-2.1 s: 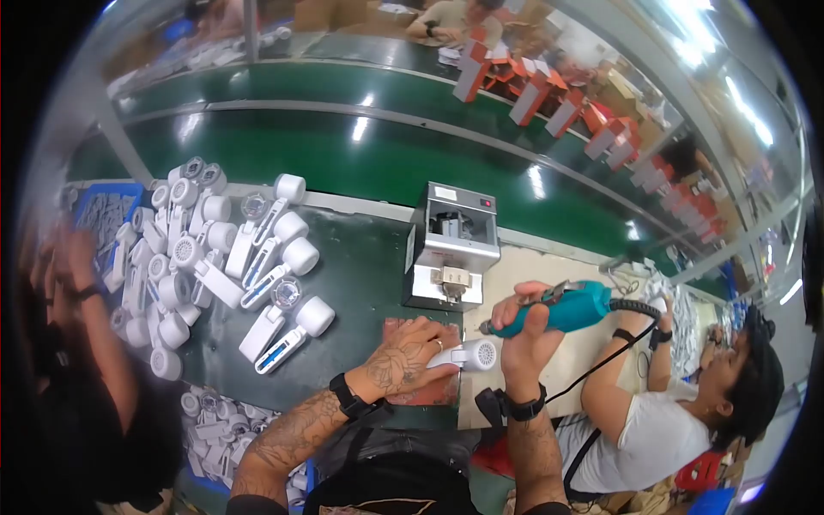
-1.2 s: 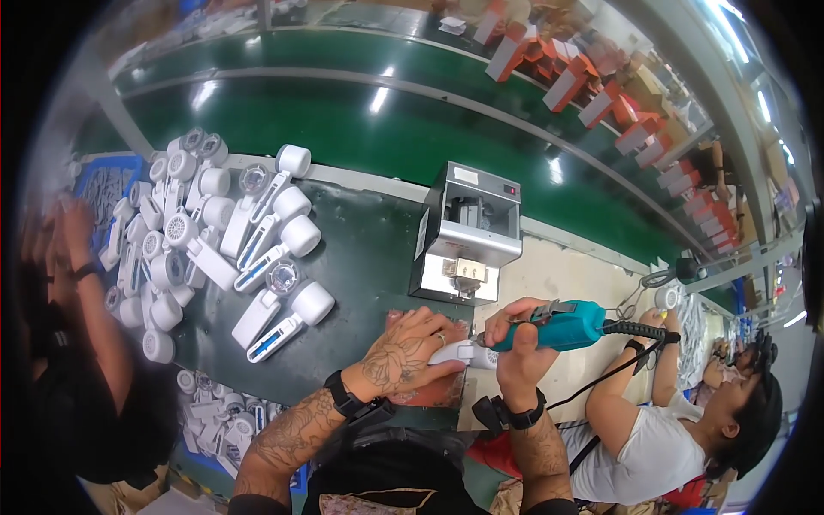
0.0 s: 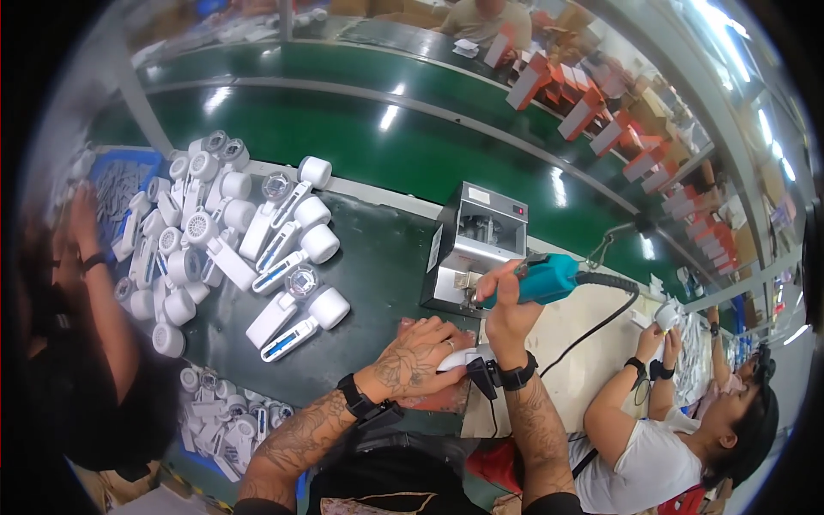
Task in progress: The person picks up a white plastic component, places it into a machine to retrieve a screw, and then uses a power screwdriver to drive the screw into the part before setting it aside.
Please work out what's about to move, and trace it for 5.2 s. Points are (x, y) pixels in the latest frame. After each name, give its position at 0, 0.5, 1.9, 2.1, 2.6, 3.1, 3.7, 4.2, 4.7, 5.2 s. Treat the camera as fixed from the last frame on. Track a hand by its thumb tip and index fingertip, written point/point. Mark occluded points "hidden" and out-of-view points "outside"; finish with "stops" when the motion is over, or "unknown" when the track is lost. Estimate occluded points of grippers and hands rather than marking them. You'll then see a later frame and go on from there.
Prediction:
teal power screwdriver: (536, 281) (554, 354) (590, 306) (574, 307) (568, 309) (551, 310) stops
white plastic handheld fan: (460, 360) (460, 358) (190, 231) hidden hidden hidden hidden hidden hidden hidden
left hand: (460, 369)/(463, 343) (460, 368)/(463, 341) (203, 255)/(185, 236) (236, 260)/(213, 234) (344, 315)/(339, 285) (405, 241)/(411, 259) (421, 264)/(416, 281) (425, 267)/(419, 281) (426, 268)/(420, 280) (429, 274)/(419, 280)
right hand: (506, 272)/(500, 271) (532, 359)/(518, 337) (589, 291)/(580, 286) (562, 296)/(556, 286) (553, 300)/(550, 291) (527, 295)/(535, 287) (525, 299)/(532, 277) (517, 298)/(535, 278) stops

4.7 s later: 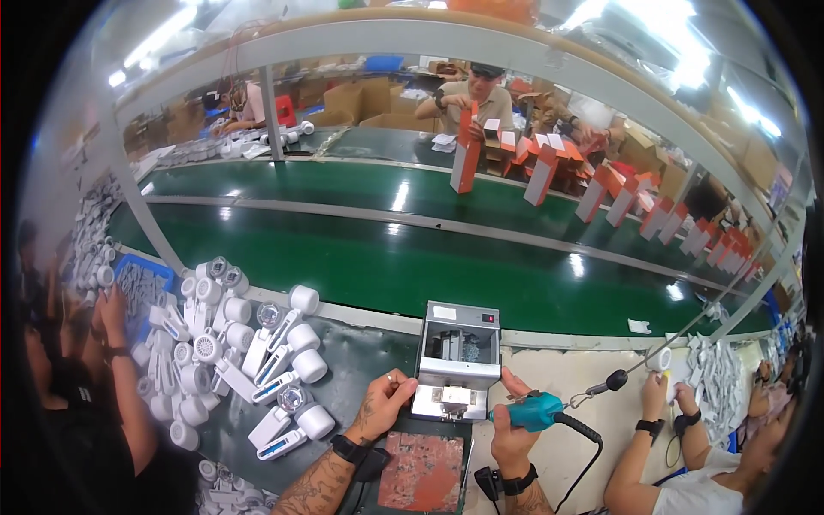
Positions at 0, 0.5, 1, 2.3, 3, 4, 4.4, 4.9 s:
teal power screwdriver: (532, 411) (531, 410) (532, 410) (531, 410) (569, 504) (573, 470) (502, 385) (525, 435)
white plastic handheld fan: hidden (572, 423) (572, 423) (572, 423) (572, 423) (460, 467) (444, 467) (448, 467)
left hand: (413, 382)/(409, 393) (417, 387)/(409, 393) (416, 386)/(410, 393) (415, 384)/(410, 391) (559, 431)/(544, 419) (449, 470)/(453, 450) stops
right hand: (495, 408)/(515, 378) (496, 407)/(516, 376) (498, 408)/(514, 375) (496, 405)/(515, 377) (539, 506)/(554, 473) (556, 480)/(533, 457) (473, 388)/(470, 377) (496, 441)/(489, 418)

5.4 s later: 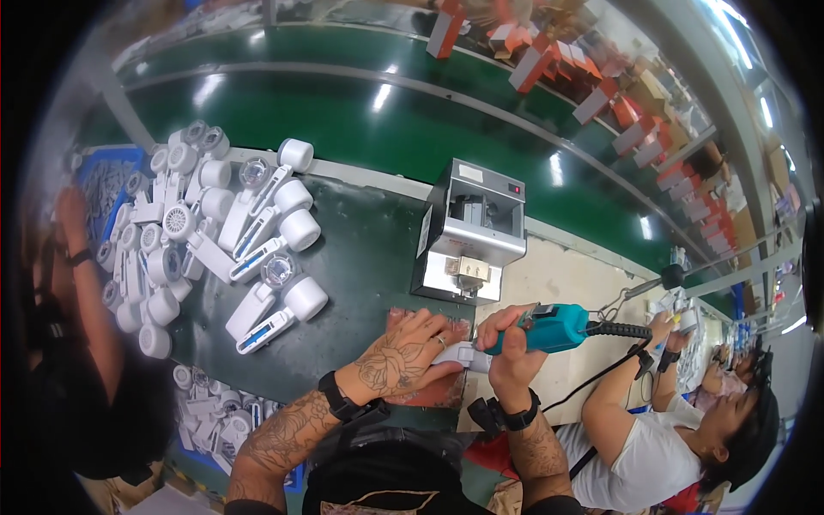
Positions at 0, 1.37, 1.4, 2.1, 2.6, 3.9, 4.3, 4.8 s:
teal power screwdriver: (543, 330) (559, 351) (559, 353) (546, 353) (627, 293) (540, 293) stops
white plastic handheld fan: (456, 355) (454, 351) (455, 352) (456, 352) (350, 290) hidden hidden hidden
left hand: (455, 367)/(461, 329) (449, 361)/(459, 330) (449, 362)/(459, 330) (448, 362)/(458, 333) (337, 314)/(332, 287) (413, 256)/(406, 269) (417, 262)/(406, 273) (421, 268)/(406, 279)
right hand: (511, 330)/(503, 321) (536, 359)/(519, 330) (537, 360)/(519, 331) (516, 352)/(506, 344) (631, 277)/(613, 268) (512, 281)/(525, 265) (511, 280)/(522, 266) (511, 280)/(519, 268)

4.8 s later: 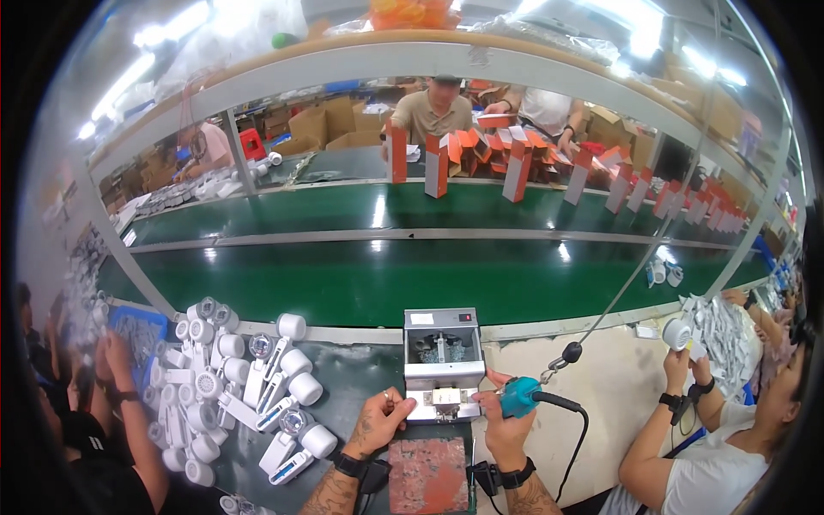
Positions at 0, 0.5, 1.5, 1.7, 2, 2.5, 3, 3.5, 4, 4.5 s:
teal power screwdriver: (518, 397) (515, 397) (515, 397) (515, 390) (536, 444) (596, 486) (573, 479) (526, 460) stops
white plastic handheld fan: hidden hidden (584, 414) (584, 414) (584, 414) (577, 399) (479, 465) (463, 476) stops
left hand: (412, 401)/(403, 413) (412, 402)/(404, 411) (414, 404)/(404, 414) (402, 395)/(391, 411) (487, 411)/(472, 420) (582, 417)/(566, 403) (472, 471)/(474, 456) (467, 480)/(459, 465) (467, 482)/(458, 468) (467, 480)/(463, 462)
right hand: (486, 395)/(496, 380) (483, 397)/(497, 380) (484, 398)/(496, 384) (487, 395)/(496, 379) (506, 452)/(517, 427) (563, 488)/(574, 466) (550, 487)/(538, 464) (505, 474)/(490, 439) stops

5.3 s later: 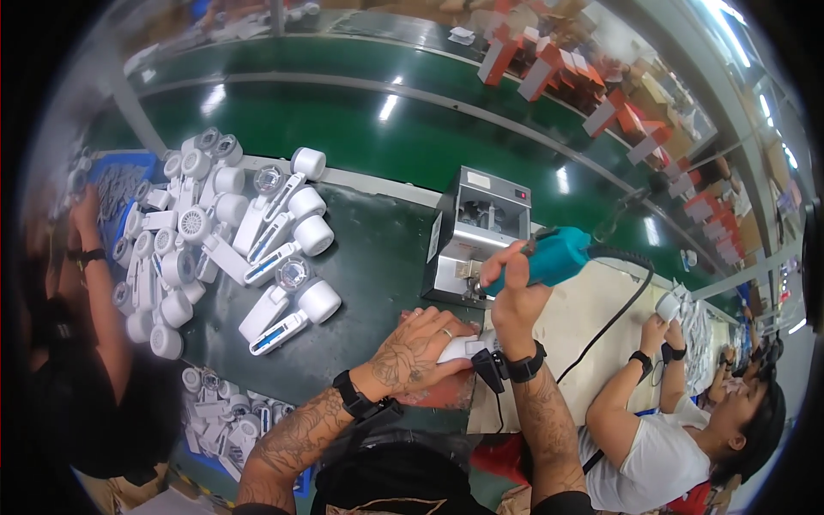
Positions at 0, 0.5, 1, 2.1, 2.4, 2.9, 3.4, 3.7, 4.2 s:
teal power screwdriver: (543, 260) (552, 308) (545, 308) (560, 339) (554, 340) (546, 340) (606, 306) (567, 305) (542, 276)
white plastic handheld fan: (462, 349) (461, 349) (462, 348) (464, 346) (461, 349) (460, 353) (272, 246) hidden hidden
left hand: (464, 362)/(469, 335) (464, 362)/(465, 334) (461, 361)/(460, 333) (461, 356)/(469, 329) (459, 358)/(469, 329) (457, 362)/(472, 335) (270, 272)/(262, 247) (164, 227)/(153, 221) (415, 229)/(421, 247)
right hand: (517, 254)/(505, 251) (528, 312)/(509, 293) (514, 304)/(505, 307) (537, 346)/(518, 323) (528, 345)/(512, 327) (520, 337)/(512, 327) (606, 294)/(591, 283) (555, 295)/(557, 285) (517, 267)/(525, 258)

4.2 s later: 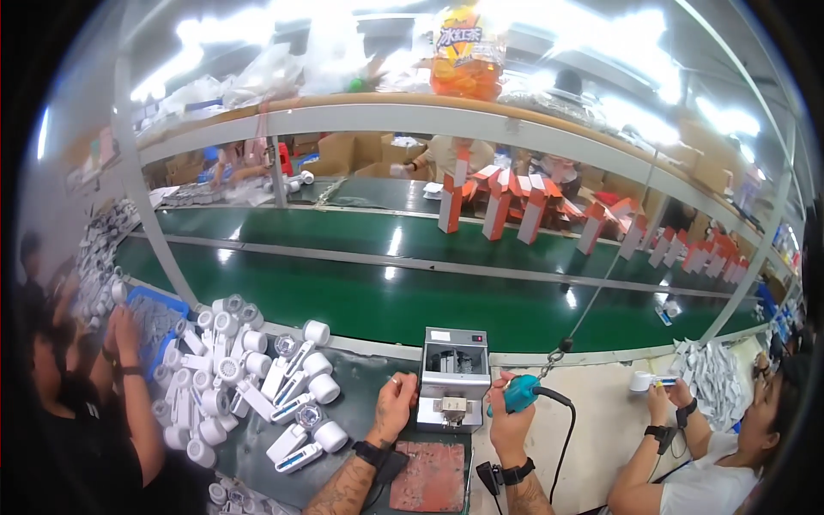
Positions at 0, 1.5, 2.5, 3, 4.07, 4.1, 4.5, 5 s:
teal power screwdriver: (518, 394) (534, 413) (523, 413) (563, 468) (558, 436) (547, 426) (493, 382) (515, 422)
white plastic handheld fan: hidden (584, 434) (584, 434) (584, 434) (467, 465) (467, 463) (454, 464) (458, 464)
left hand: (407, 375)/(414, 388) (427, 391)/(423, 401) (414, 390)/(413, 401) (546, 421)/(536, 419) (462, 467)/(462, 454) (461, 467)/(462, 453) (460, 475)/(463, 450) (462, 475)/(459, 452)
right hand: (494, 392)/(501, 382) (510, 408)/(519, 386) (493, 411)/(508, 390) (530, 465)/(546, 446) (540, 447)/(518, 433) (532, 435)/(512, 422) (471, 381)/(467, 381) (492, 426)/(486, 418)

